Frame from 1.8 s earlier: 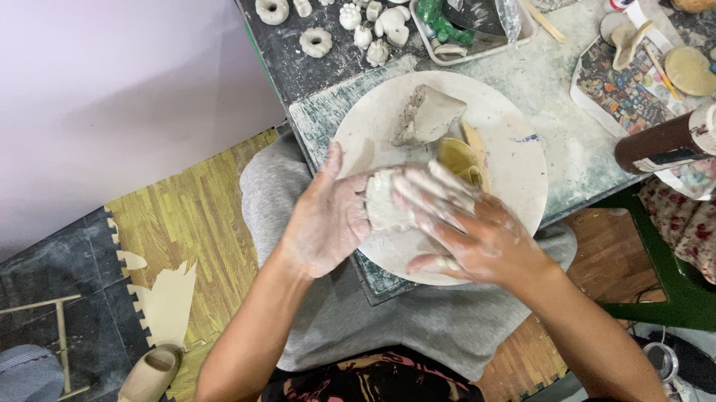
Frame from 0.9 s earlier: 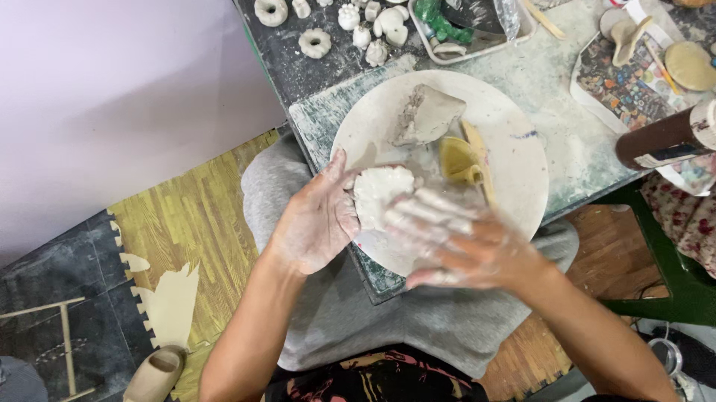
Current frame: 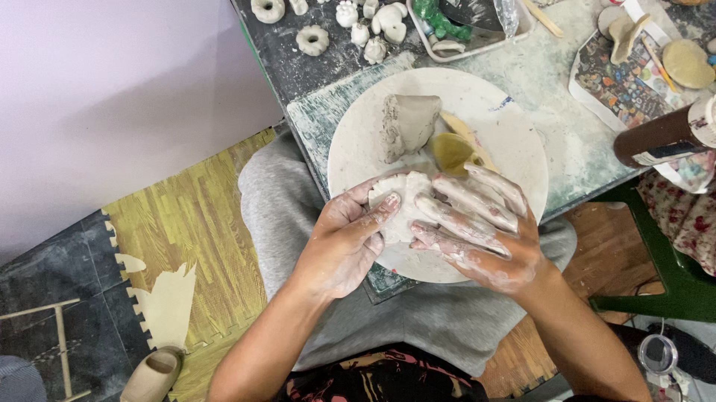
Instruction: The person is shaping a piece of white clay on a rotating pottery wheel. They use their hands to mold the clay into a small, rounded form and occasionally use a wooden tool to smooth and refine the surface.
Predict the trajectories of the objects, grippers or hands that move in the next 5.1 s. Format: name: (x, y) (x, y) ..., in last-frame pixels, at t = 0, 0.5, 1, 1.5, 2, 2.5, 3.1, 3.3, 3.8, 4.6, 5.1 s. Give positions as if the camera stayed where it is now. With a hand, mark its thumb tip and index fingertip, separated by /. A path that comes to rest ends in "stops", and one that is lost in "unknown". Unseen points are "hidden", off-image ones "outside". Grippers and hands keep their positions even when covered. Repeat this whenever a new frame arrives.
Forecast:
flat piece of white clay: (401, 204) (402, 206) (395, 201) (410, 206) (427, 205) (431, 202) (424, 205) (424, 202) (428, 203) (422, 206) (421, 213)
left hand: (391, 203)/(407, 177) (391, 207)/(411, 182) (407, 222)/(409, 186) (399, 198)/(415, 193) (418, 221)/(416, 170) (402, 215)/(406, 192) (416, 220)/(413, 186) (420, 221)/(420, 200) (416, 210)/(421, 192) stops
right hand: (419, 240)/(417, 232) (413, 250)/(429, 240) (418, 248)/(430, 219) (427, 239)/(444, 193) (432, 208)/(439, 191) (439, 221)/(444, 185) (441, 211)/(447, 195) (444, 206)/(446, 192) (437, 218)/(445, 195) (440, 216)/(445, 177) (448, 216)/(454, 196)

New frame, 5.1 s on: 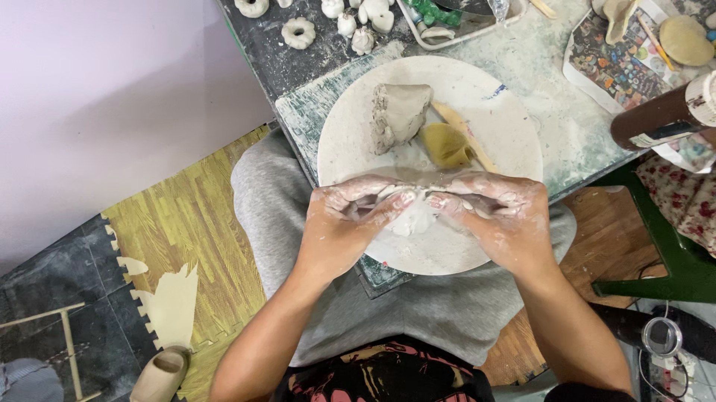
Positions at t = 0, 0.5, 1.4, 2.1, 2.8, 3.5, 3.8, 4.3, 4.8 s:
flat piece of white clay: (413, 209) (410, 201) (408, 211) (411, 211) (415, 209) (400, 209) (396, 209) (404, 213) (403, 208)
left hand: (405, 206)/(407, 185) (406, 205)/(408, 186) (402, 207)/(400, 178) (390, 250)/(404, 207) (405, 249)/(409, 202) (374, 250)/(383, 208) (373, 242)/(384, 201) (390, 248)/(401, 201) (369, 250)/(376, 209)
right hand: (442, 210)/(447, 190) (429, 212)/(434, 191) (437, 201)/(433, 178) (437, 244)/(429, 207) (427, 242)/(430, 214) (423, 261)/(421, 212) (420, 268)/(412, 214) (433, 264)/(420, 221) (421, 265)/(443, 233)

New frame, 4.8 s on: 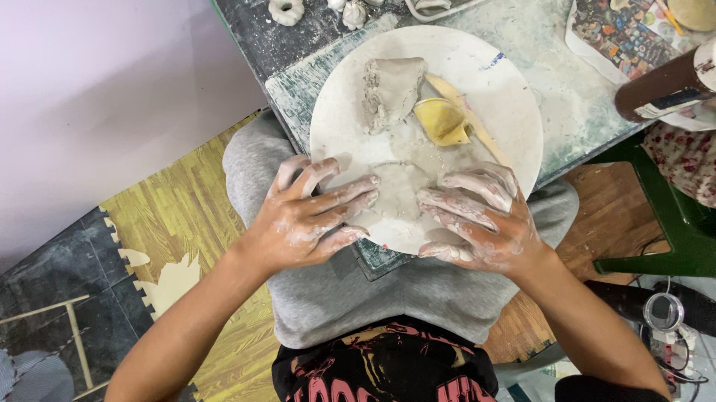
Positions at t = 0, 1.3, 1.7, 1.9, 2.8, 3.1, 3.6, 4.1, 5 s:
left hand: (362, 237)/(369, 194) (373, 259)/(378, 224) (381, 259)/(391, 216) (388, 260)/(394, 214) (418, 275)/(413, 207) (405, 266)/(400, 213) (412, 266)/(407, 201) (392, 258)/(382, 202) (387, 275)/(375, 215)
right hand: (417, 251)/(440, 217) (407, 270)/(392, 217) (414, 266)/(418, 219) (416, 263)/(423, 222) (415, 250)/(423, 200) (416, 253)/(419, 199) (420, 252)/(424, 208) (418, 247)/(419, 193) (421, 239)/(432, 193)

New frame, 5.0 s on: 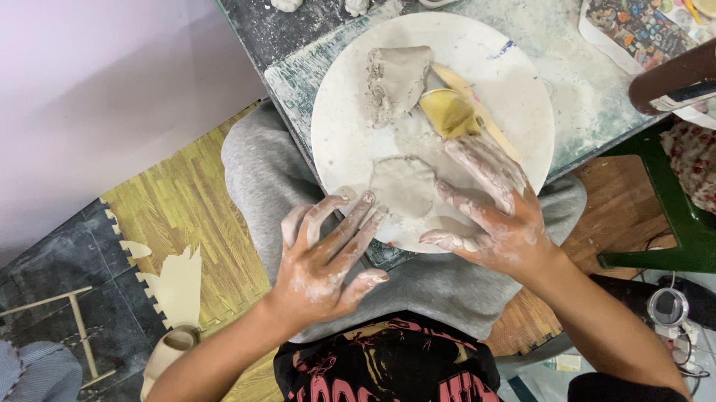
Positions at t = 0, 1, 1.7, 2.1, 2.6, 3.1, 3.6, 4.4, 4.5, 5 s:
flat piece of white clay: (403, 186) (436, 190) (461, 168) (426, 184) (424, 186) (402, 182) (392, 178) (395, 177) (396, 176) (404, 183)
wooden modeling tool: (477, 109) (477, 109) (477, 109) (476, 94) (478, 82) (517, 137) (483, 170) (500, 197) stops
left hand: (391, 273)/(379, 210) (402, 234)/(414, 184) (425, 194)/(457, 165) (399, 229)/(428, 180) (439, 270)/(423, 201) (415, 240)/(398, 189) (381, 216)/(404, 182) (383, 215)/(411, 183) (382, 217)/(414, 184) (398, 216)/(411, 156)
right hand: (426, 235)/(439, 189) (444, 224)/(471, 162) (491, 201)/(510, 158) (494, 130)/(494, 95) (490, 132)/(493, 71) (551, 156)/(539, 111) (515, 189)/(499, 170) (534, 211)/(518, 195) (535, 214)/(518, 201) (530, 216)/(511, 198)

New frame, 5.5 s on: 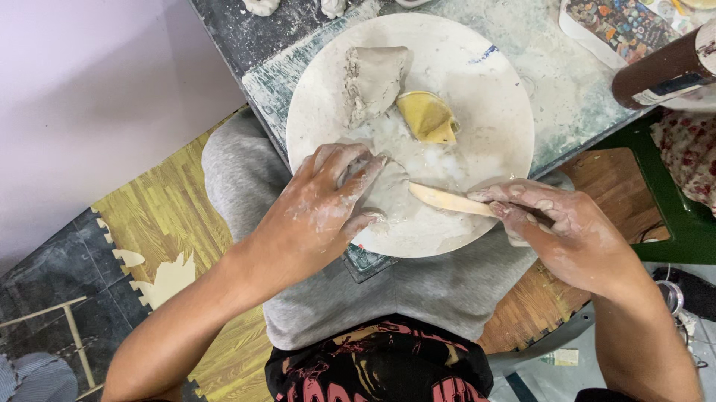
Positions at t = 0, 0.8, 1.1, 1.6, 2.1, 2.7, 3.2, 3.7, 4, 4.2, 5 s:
flat piece of white clay: (383, 188) (409, 194) (401, 193) (399, 192) (399, 192) (390, 194) (390, 197) (389, 202) (392, 205) (393, 204) (401, 199)
wooden modeling tool: (472, 207) (481, 184) (474, 184) (472, 182) (474, 181) (464, 184) (454, 188) (448, 200) (454, 196) (454, 195) (476, 180)
left hand: (377, 221)/(381, 159) (395, 223)/(395, 160) (384, 218)/(392, 155) (382, 218)/(395, 156) (383, 221)/(394, 161) (375, 220)/(383, 154) (377, 222)/(389, 156) (393, 211)/(387, 166) (393, 201)/(389, 176) (395, 200)/(391, 178) (399, 208)/(403, 183)
right hand: (503, 217)/(482, 198) (520, 200)/(505, 182) (504, 198)/(487, 184) (504, 197)/(484, 176) (502, 193)/(488, 176) (487, 195)/(465, 180) (486, 205)/(470, 187) (500, 240)/(478, 207) (509, 235)/(483, 203) (504, 231)/(486, 204) (505, 206)/(510, 183)

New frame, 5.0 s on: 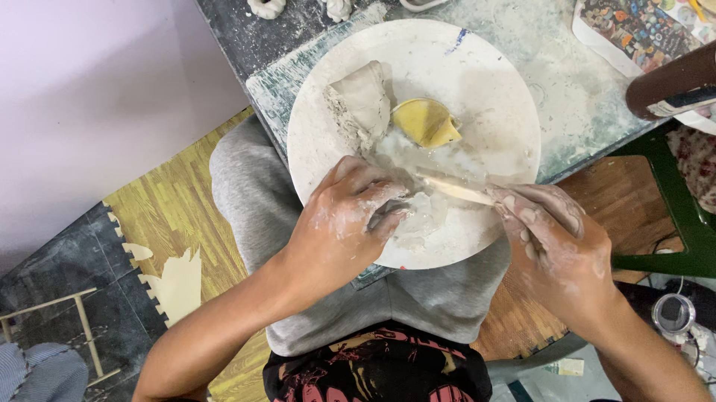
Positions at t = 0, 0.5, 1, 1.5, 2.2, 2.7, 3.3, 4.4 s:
flat piece of white clay: (401, 210) (407, 208) (418, 206) (415, 205) (390, 235) (351, 244) (346, 242) (360, 161)
wooden modeling tool: (477, 195) (480, 196) (477, 196) (474, 192) (464, 216) (461, 209) (459, 220) (467, 218)
left hand: (398, 219)/(403, 194) (412, 225)/(407, 193) (413, 212)/(409, 182) (406, 226)/(412, 182) (352, 253)/(396, 224) (336, 246)/(360, 229) (315, 215)/(363, 211) (373, 194)/(372, 151)
right hand: (508, 220)/(514, 198) (506, 212)/(504, 194) (498, 215)/(494, 192) (491, 219)/(490, 182) (488, 238)/(474, 212) (486, 231)/(471, 205) (485, 239)/(471, 214) (486, 244)/(478, 215)

